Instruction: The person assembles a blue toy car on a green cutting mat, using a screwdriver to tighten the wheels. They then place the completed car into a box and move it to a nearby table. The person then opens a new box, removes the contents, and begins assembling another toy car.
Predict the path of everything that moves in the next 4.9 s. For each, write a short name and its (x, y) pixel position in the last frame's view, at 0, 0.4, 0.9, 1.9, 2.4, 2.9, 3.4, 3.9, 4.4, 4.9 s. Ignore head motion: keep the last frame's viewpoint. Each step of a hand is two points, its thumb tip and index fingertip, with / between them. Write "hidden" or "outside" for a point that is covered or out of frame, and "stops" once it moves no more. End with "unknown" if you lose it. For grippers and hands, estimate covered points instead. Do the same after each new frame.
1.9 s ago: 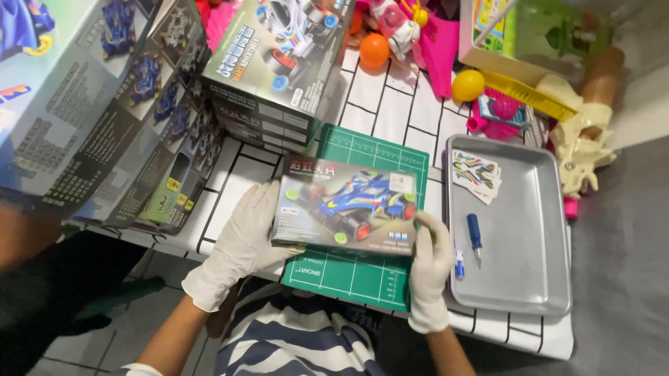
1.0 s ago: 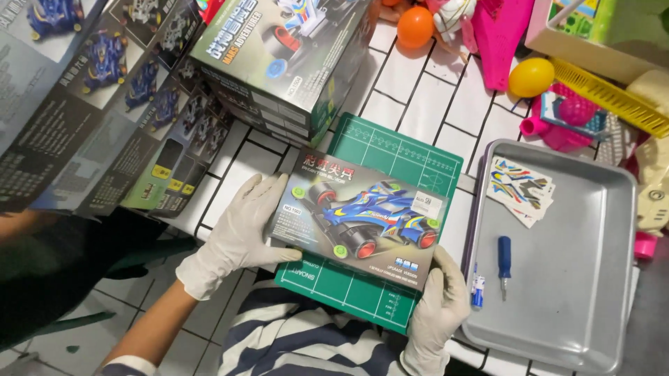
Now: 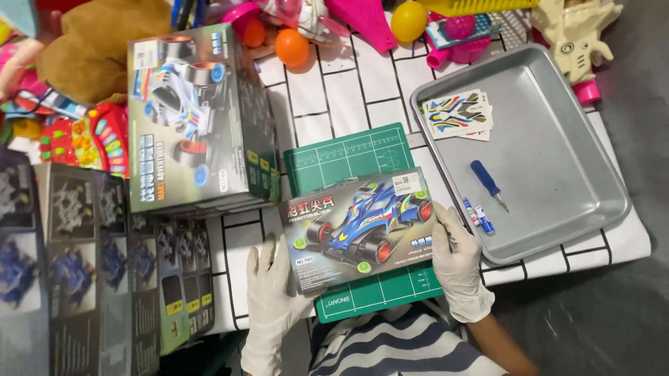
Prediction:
toy car box lid: (361, 229) (355, 229) (369, 226) (364, 231) outside (311, 360) outside (308, 361) (330, 334) (302, 267)
grey cardboard box base: hidden hidden hidden hidden (357, 227) (357, 227) (357, 227) (352, 225) (387, 227) (406, 262)
black car chassis: hidden hidden hidden hidden (361, 234) (361, 234) (361, 234) (353, 230) (389, 230) (402, 260)
blue car body shell: hidden hidden hidden hidden hidden (332, 241) (332, 241) (325, 235) (351, 225) (370, 264)
colourful sticker sheet: hidden hidden hidden hidden (338, 217) (338, 217) (338, 217) (333, 210) (367, 200) (378, 242)
bunch of small wheels and car parts: hidden hidden hidden hidden (393, 282) (393, 282) (393, 282) (394, 266) (457, 278) (447, 303)
left hand: (330, 290)/(285, 237) (319, 296)/(273, 244) (332, 295)/(286, 244) (335, 294)/(292, 247) outside/(262, 366) outside/(218, 352) outside unknown
right hand: (438, 223)/(433, 202) (443, 219)/(436, 200) (439, 234)/(439, 201) (433, 237)/(437, 208) (472, 287)/(501, 287) (427, 304)/(408, 300) (428, 211)/(433, 198) (429, 209)/(420, 190) (492, 204)/(483, 185) (492, 224)/(484, 211)

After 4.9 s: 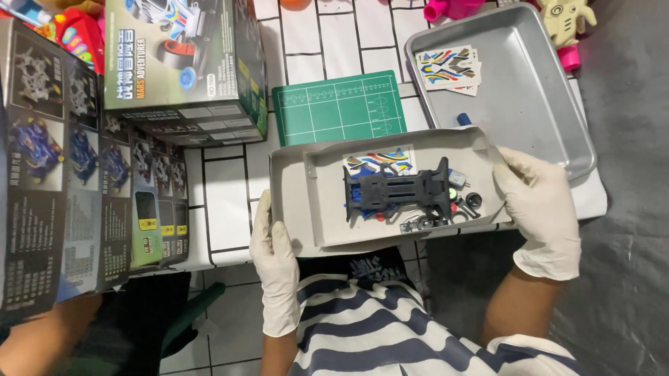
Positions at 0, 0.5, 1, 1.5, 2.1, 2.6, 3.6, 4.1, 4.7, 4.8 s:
toy car box lid: (295, 198) (351, 192) (352, 193) (339, 185) (366, 195) (508, 119) (550, 36) (576, 31) (524, 88) (481, 92)
grey cardboard box base: (402, 188) (354, 190) (356, 190) (339, 185) (365, 195) (511, 119) (548, 60) (568, 54) (531, 83) (485, 89)
black car chassis: (397, 190) (346, 193) (344, 192) (332, 185) (355, 188) (483, 131) (521, 116) stops
blue car body shell: (366, 190) (320, 194) (320, 193) (310, 167) (338, 162) (466, 100) (498, 102) stops
colourful sticker sheet: (378, 164) (337, 170) (332, 171) (341, 162) (370, 166) (529, 92) hidden hidden (565, 46) (484, 78)
bunch of small wheels and car parts: (444, 212) (384, 216) (380, 214) (345, 225) (354, 233) (475, 189) (537, 144) stops
left hand: (276, 220)/(264, 195) (313, 226)/(282, 191) (330, 249)/(307, 219) (279, 218)/(253, 198) (318, 217)/(302, 185) (311, 196)/(300, 181) (307, 205)/(299, 184) (308, 205)/(301, 186) (309, 201)/(301, 184) (309, 202)/(297, 180)
right hand: (487, 153)/(479, 146) (432, 176)/(425, 159) (428, 168)/(439, 156) (384, 176)/(400, 174) (389, 182)/(392, 171) (540, 113)/(540, 107) (587, 84)/(601, 67) (626, 93)/(630, 76) (591, 48)/(645, 76) (530, 70)/(535, 62)

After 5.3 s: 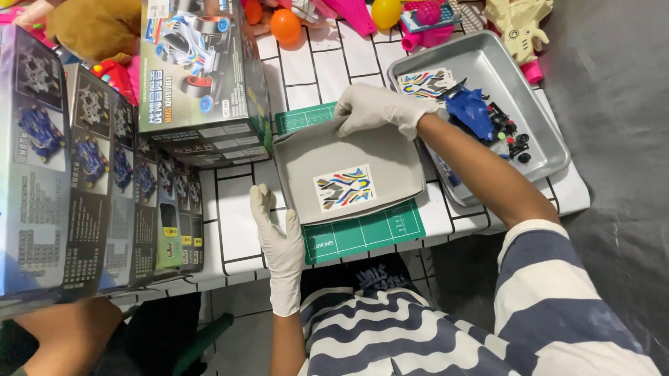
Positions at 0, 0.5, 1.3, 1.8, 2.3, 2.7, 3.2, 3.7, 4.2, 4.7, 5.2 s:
toy car box lid: (350, 170) (336, 174) (342, 166) (343, 141) (328, 85) stops
grey cardboard box base: (350, 170) (337, 174) (342, 166) (343, 140) (328, 84) stops
black car chassis: (491, 117) (491, 117) (491, 117) (491, 117) (491, 117) (491, 117) (491, 117) (491, 117) (464, 106) (478, 95) (497, 101)
blue car body shell: (470, 112) (470, 112) (470, 112) (470, 112) (470, 112) (470, 112) (471, 107) (480, 155) (473, 169) stops
colourful sticker sheet: (345, 188) (333, 200) (339, 190) (339, 164) (317, 105) stops
left hand: (290, 209)/(248, 188) (300, 209)/(270, 184) (297, 211)/(271, 185) (300, 211)/(274, 185) (299, 211)/(278, 186) (299, 208)/(279, 186) (313, 200)/(295, 186) (315, 198)/(298, 183) (320, 202)/(301, 185) (321, 209)/(304, 188) (323, 210)/(306, 190)
right hand: (345, 133)/(339, 128) (349, 233)/(338, 204) (364, 208)/(355, 193) (357, 183)/(349, 166) (338, 123)/(319, 113) (384, 137)/(384, 102) (478, 128)/(487, 107) (513, 164)/(503, 148) (438, 90)/(463, 79) (479, 74)/(492, 44) (496, 96)/(524, 68)

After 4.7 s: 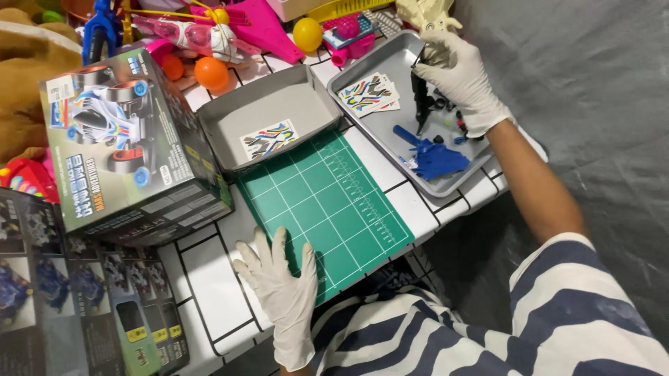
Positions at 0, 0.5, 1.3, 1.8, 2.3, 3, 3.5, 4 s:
black car chassis: (421, 92) (441, 93) (344, 172) (323, 204) (316, 213) stops
small metal contact clip: hidden hidden (464, 94) (464, 94) (464, 94) hidden hidden (443, 87)
left hand: (307, 246)/(283, 230) (309, 247)/(285, 231) (309, 247)/(286, 236) (318, 248)/(288, 236) (328, 260)/(312, 259) (328, 262)/(314, 281) (327, 264)/(316, 276) (321, 260)/(316, 268)
right hand: (416, 72)/(419, 43) (440, 88)/(455, 56) (312, 155)/(317, 119) (322, 184)/(320, 154) (348, 189)/(335, 166) (448, 110)/(438, 102) (450, 104)/(441, 92) (447, 99)/(439, 88)

